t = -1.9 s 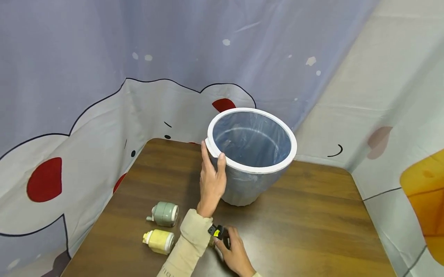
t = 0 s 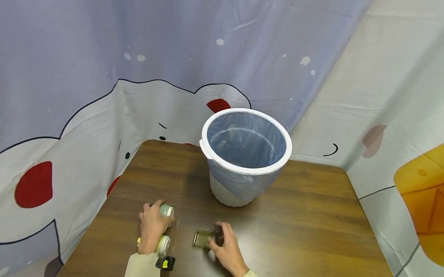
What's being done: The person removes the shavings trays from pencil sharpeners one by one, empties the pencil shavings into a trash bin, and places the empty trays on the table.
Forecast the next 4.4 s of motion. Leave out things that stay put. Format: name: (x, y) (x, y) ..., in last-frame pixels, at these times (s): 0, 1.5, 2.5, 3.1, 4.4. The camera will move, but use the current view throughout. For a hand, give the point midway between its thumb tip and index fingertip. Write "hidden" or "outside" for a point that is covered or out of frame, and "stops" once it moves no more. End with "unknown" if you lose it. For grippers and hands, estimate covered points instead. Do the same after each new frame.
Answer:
green pencil sharpener: (162, 213) (187, 219) (185, 222) (186, 221) (165, 212)
translucent dark gray shavings tray: (218, 235) (199, 231) stops
left hand: (167, 207) (193, 213) (191, 216) (191, 215) (170, 204)
right hand: (209, 229) (187, 224) (187, 228) (189, 229) (201, 231)

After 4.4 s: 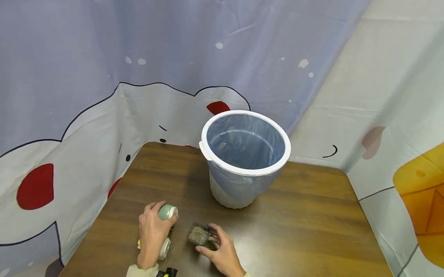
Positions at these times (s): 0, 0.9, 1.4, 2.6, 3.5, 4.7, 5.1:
translucent dark gray shavings tray: (200, 235) (206, 238) (209, 239) (222, 240) (234, 235) (237, 229) (238, 225)
left hand: (171, 206) (168, 209) (171, 210) (173, 206) (195, 155) (213, 148) (212, 149)
right hand: (201, 232) (210, 233) (213, 235) (223, 237) (236, 233) (241, 228) (241, 226)

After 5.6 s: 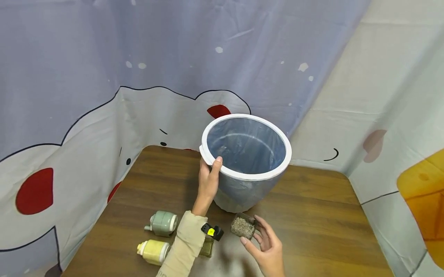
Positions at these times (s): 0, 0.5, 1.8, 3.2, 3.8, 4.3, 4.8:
translucent dark gray shavings tray: (243, 226) (248, 219) (247, 187) (252, 159) (248, 153) (247, 153) (250, 150)
right hand: (247, 225) (251, 219) (251, 190) (248, 158) (246, 155) stops

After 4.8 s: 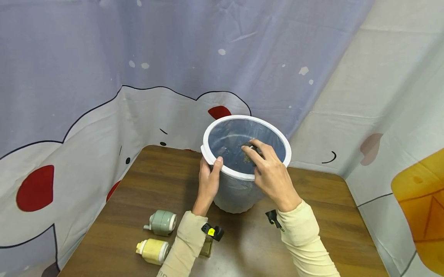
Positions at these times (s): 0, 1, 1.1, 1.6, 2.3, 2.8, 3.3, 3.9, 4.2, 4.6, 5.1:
translucent dark gray shavings tray: (253, 151) (258, 151) (260, 151) (265, 155) (270, 162) (269, 173) (263, 200) (244, 227) (234, 242) (228, 247) (227, 247)
right hand: (249, 155) (254, 156) (255, 156) (263, 157) (271, 164) (271, 178) (266, 202) (246, 228) (235, 239) (227, 245) (226, 245)

